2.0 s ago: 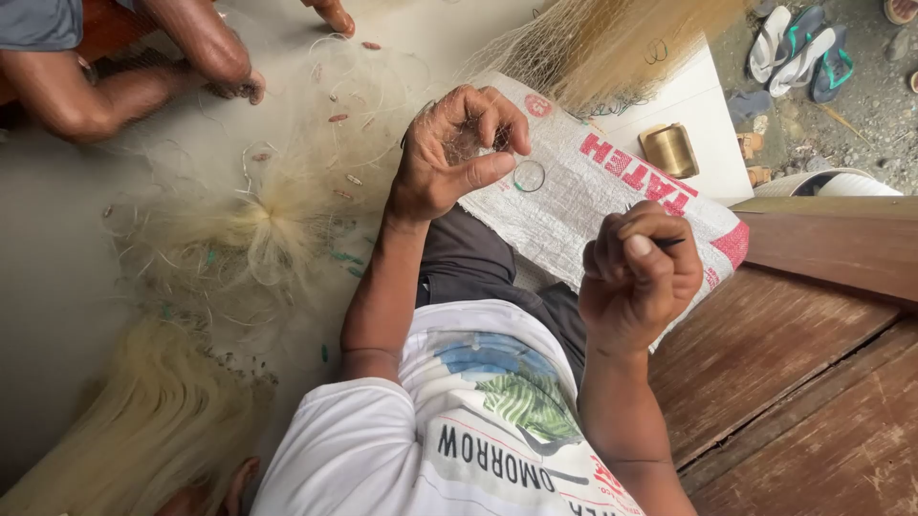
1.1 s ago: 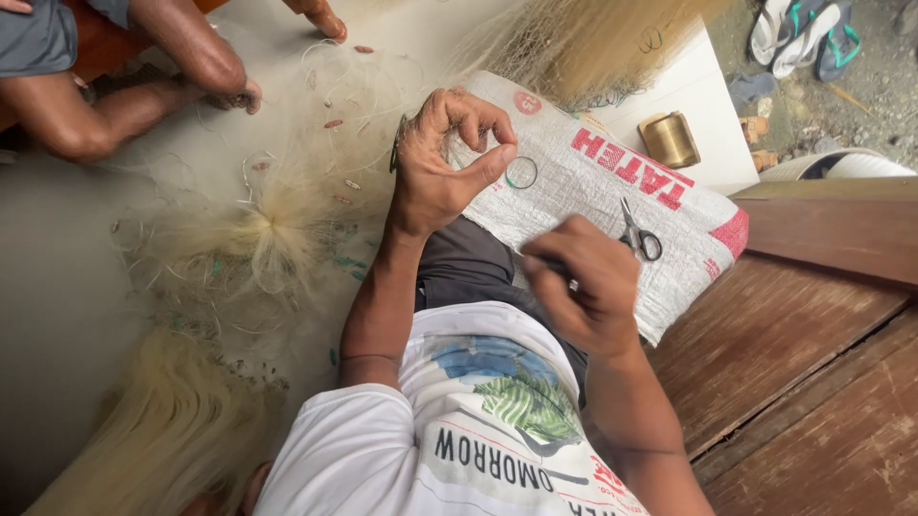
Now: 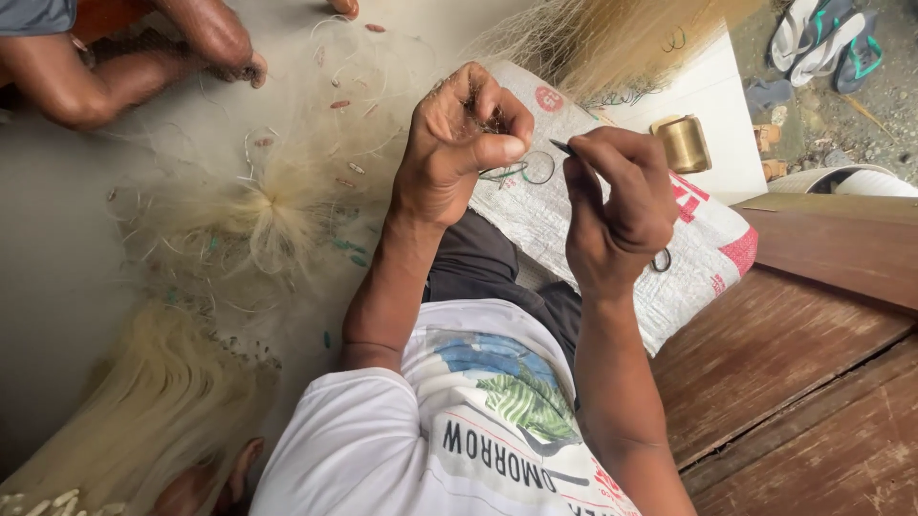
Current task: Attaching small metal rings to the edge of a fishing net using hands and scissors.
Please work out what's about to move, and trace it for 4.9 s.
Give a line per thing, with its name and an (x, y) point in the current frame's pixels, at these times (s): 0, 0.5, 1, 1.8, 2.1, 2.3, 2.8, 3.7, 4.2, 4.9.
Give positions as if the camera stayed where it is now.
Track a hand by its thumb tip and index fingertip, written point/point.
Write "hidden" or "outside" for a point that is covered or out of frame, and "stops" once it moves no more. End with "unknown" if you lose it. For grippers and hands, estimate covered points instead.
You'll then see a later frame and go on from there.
black netting needle: (571, 151) (568, 151) (562, 146) (572, 148) (576, 155) (575, 158) (579, 159) (572, 157) (726, 290) (598, 234)
golden fishing net with metal rings: (602, 46) (599, 52) (600, 51) (631, 44) (628, 44) (625, 43) (621, 43) (611, 49) (622, 54) (649, 59)
left hand: (510, 152)/(480, 119) (517, 155)/(489, 123) (530, 153)/(499, 125) (530, 152)/(501, 125) (531, 154)/(503, 127) (529, 156)/(501, 128) (531, 157)/(499, 130) (541, 162)/(508, 135) (513, 152)/(501, 139) (550, 168)/(534, 152)
right hand: (568, 164)/(574, 144) (562, 152)/(583, 125) (517, 149)/(525, 133) (560, 155)/(561, 133) (563, 157)/(576, 142) (561, 158)/(582, 145) (568, 161)/(596, 147) (560, 156)/(600, 115) (749, 316)/(754, 282) (570, 226)/(573, 214)

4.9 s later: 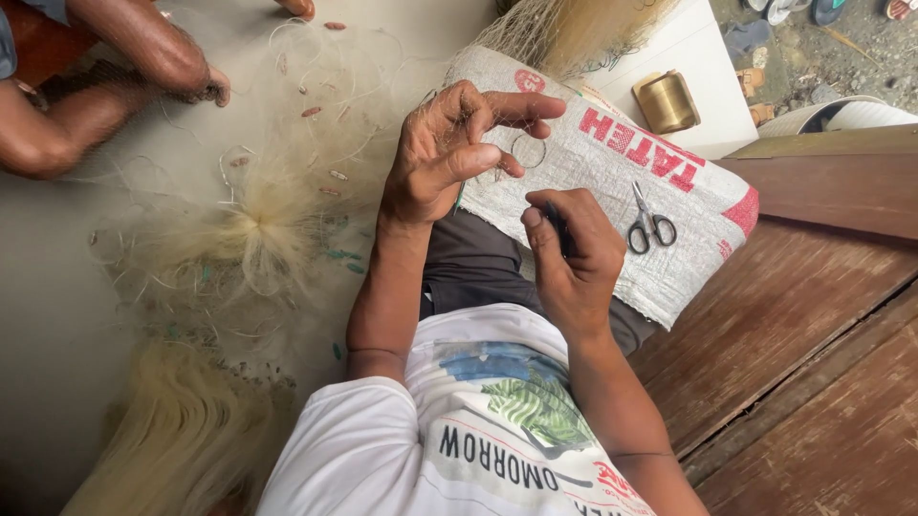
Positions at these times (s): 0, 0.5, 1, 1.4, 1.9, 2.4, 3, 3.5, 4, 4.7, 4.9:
black netting needle: (555, 219) (561, 252) (547, 287) (568, 277) (615, 248) (570, 233) (577, 231) (562, 276) (549, 286) (608, 171) (599, 137)
golden fishing net with metal rings: (567, 32) (602, 29) (609, 27) (604, 35) (597, 27) outside (594, 4) (589, 12) (574, 18) stops
left hand: (488, 162)/(469, 147) (515, 173)/(492, 158) (531, 194)/(504, 186) (537, 180)/(513, 173) (531, 151)/(497, 135) (491, 109)/(490, 108) (499, 128)/(483, 124) (516, 131)/(510, 131) (508, 132)/(510, 131) (521, 169)/(522, 170) (524, 184)/(516, 163)
right hand: (525, 215)/(526, 202) (537, 245)/(530, 235) (532, 264)/(514, 264) (551, 261)/(538, 257) (589, 237)/(588, 228) (546, 219)/(538, 209) (579, 237)/(561, 204) (564, 279)/(543, 256) (554, 288)/(534, 262) (601, 155)/(567, 166) (571, 132)/(583, 146)

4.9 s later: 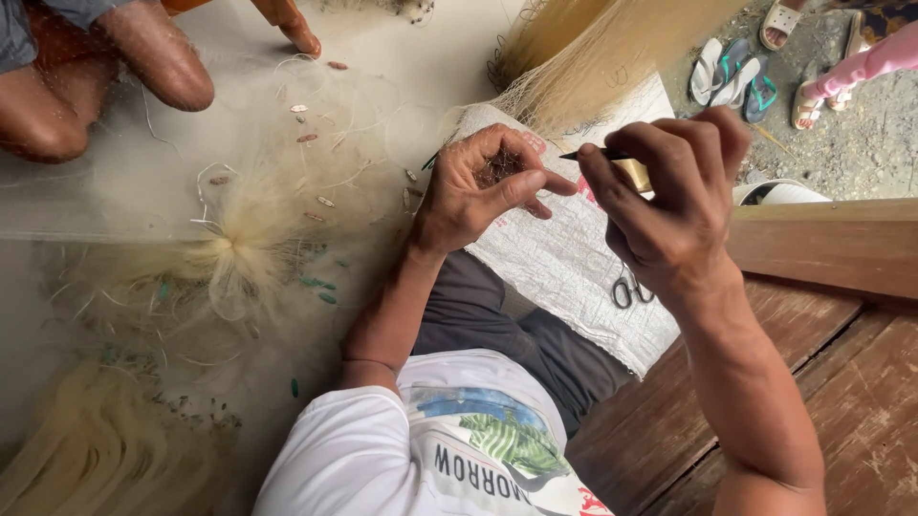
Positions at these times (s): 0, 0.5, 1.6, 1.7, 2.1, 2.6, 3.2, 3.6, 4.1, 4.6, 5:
black netting needle: (600, 155) (581, 182) (553, 243) (552, 231) (581, 230) (631, 240) (574, 253) (557, 266) (538, 269) (546, 266) (617, 226)
golden fishing net with metal rings: (588, 64) (593, 68) (592, 73) (588, 75) (586, 77) (579, 81) (577, 82) (568, 82) stops
left hand: (538, 188)/(533, 170) (548, 194)/(544, 188) (537, 189)/(539, 189) (537, 189)/(537, 191) (543, 183)/(542, 188) (537, 198)/(535, 199) (535, 195)/(532, 201) (535, 198)/(532, 203) (530, 204)/(526, 211) (526, 199)/(525, 204) (513, 172)/(517, 169)
right hand: (578, 150)/(587, 161) (588, 175)/(587, 182) (550, 224)/(560, 210) (552, 216)/(562, 198) (598, 224)/(624, 192) (610, 222)/(618, 199) (551, 233)/(546, 230) (540, 246)/(529, 243) (525, 251)/(513, 250) (529, 250)/(516, 249) (615, 222)/(613, 215)

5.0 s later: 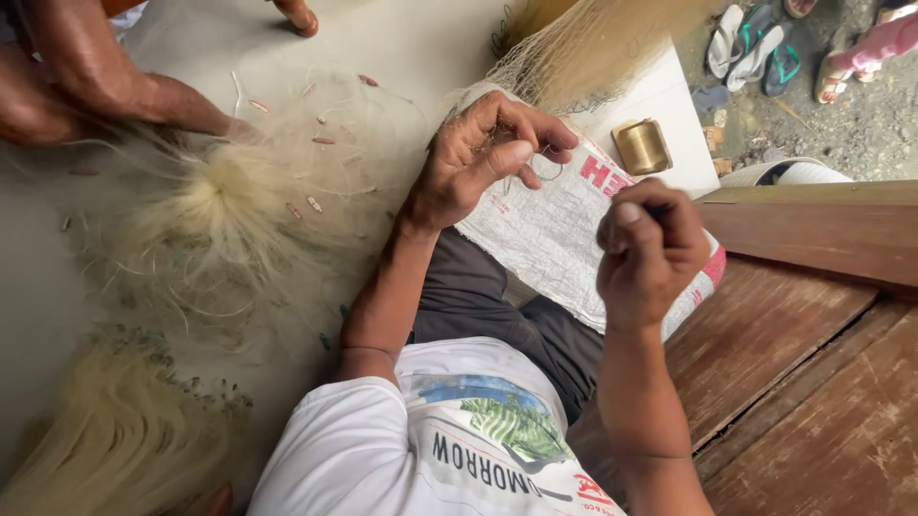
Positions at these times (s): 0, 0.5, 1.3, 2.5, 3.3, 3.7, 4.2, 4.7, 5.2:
black netting needle: (631, 215) (685, 128) (579, 238) (603, 229) (697, 130) (679, 122) (620, 211) (616, 225) (556, 228)
left hand: (523, 154)/(527, 151) (537, 169)/(537, 161) (542, 171)/(539, 169) (545, 170)/(547, 171) (538, 159)/(546, 143) (535, 155)/(540, 135) (533, 151)/(537, 145) (535, 158)/(537, 163) (554, 189)/(553, 173)
right hand: (629, 210)/(628, 202) (663, 136)/(663, 127) (551, 231)/(548, 228) (589, 208)/(579, 203) (659, 100)/(656, 100) (644, 107)/(642, 101) (596, 203)/(595, 196) (584, 216)/(585, 210) (551, 224)/(543, 204)

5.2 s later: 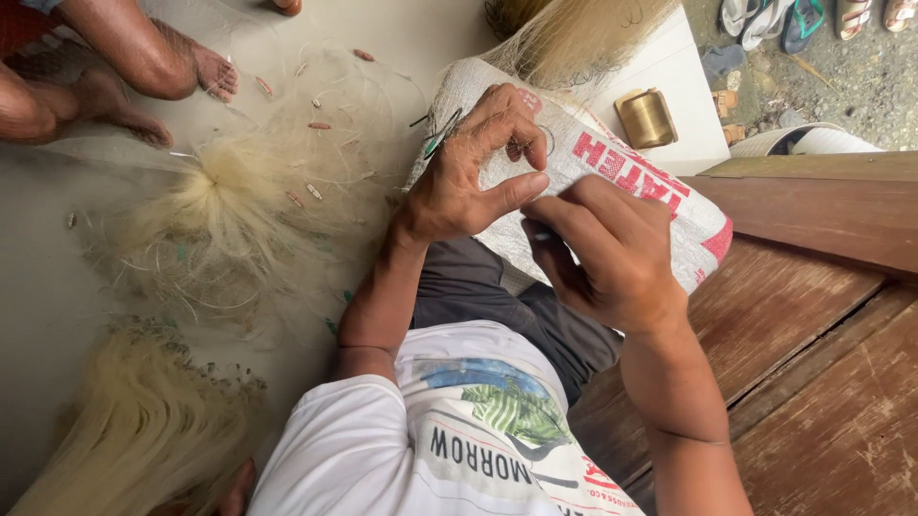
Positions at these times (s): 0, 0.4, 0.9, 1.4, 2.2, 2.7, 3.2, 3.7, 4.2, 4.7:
black netting needle: (542, 229) (628, 99) (683, 211) (328, 200) (574, 134) (559, 142) (570, 138) (587, 166) stops
golden fishing net with metal rings: (581, 37) (563, 34) (577, 39) (605, 37) (593, 33) (578, 38) (578, 39) (584, 38) (598, 37) (596, 39)
left hand: (541, 185)/(538, 169) (513, 143)/(520, 158) (525, 162)/(522, 149) (556, 152)/(538, 150) (533, 134)/(536, 153) (535, 139)/(542, 153) (549, 139)/(544, 156) (549, 134)/(550, 151) (553, 137)/(557, 154) (553, 137)/(554, 164)
right hand: (538, 223)/(527, 205) (598, 105)/(595, 46) (699, 208)/(703, 192) (358, 217)/(325, 182) (591, 146)/(568, 117) (577, 151)/(568, 126) (533, 164)/(532, 147) (588, 171)/(586, 158) (571, 152)/(570, 137) (587, 155)/(580, 145)

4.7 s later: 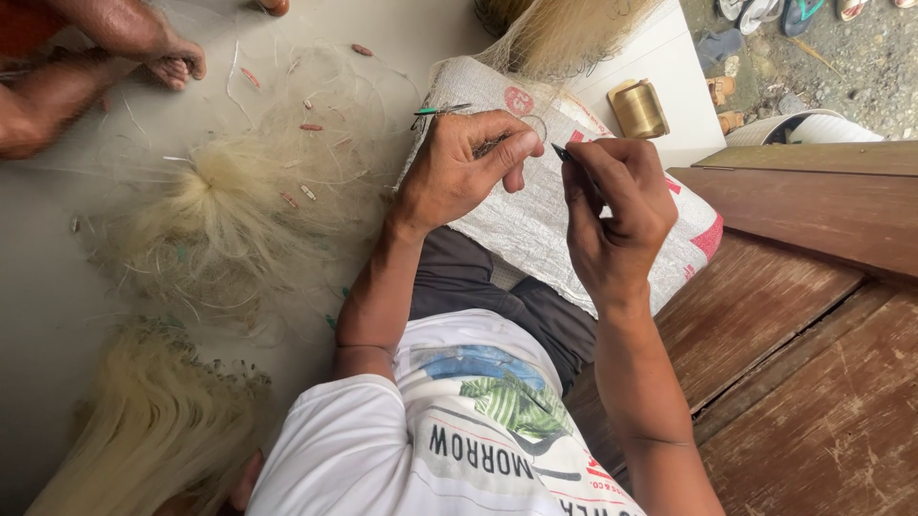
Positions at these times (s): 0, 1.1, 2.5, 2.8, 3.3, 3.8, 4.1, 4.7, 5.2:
black netting needle: (572, 162) (562, 162) (562, 159) (616, 159) (641, 174) (576, 167) (588, 166) (612, 147) (625, 172)
golden fishing net with metal rings: (574, 34) (565, 40) (568, 42) (564, 41) (568, 44) (564, 45) (559, 46) (552, 49) (552, 55)
left hand: (533, 140)/(536, 166) (533, 137)/(536, 163) (546, 162)/(542, 190) (531, 176)/(554, 149) (525, 166)/(533, 129) (518, 162)/(514, 151) (523, 166)/(516, 165) (512, 174)/(532, 168) (514, 180)/(534, 174)
right hand: (569, 156)/(560, 148) (559, 154)/(552, 146) (552, 153)/(582, 105) (625, 170)/(627, 155) (620, 176)/(621, 165) (549, 168)/(554, 152) (548, 163)/(554, 153) (569, 131)/(577, 127) (582, 159)/(590, 149)

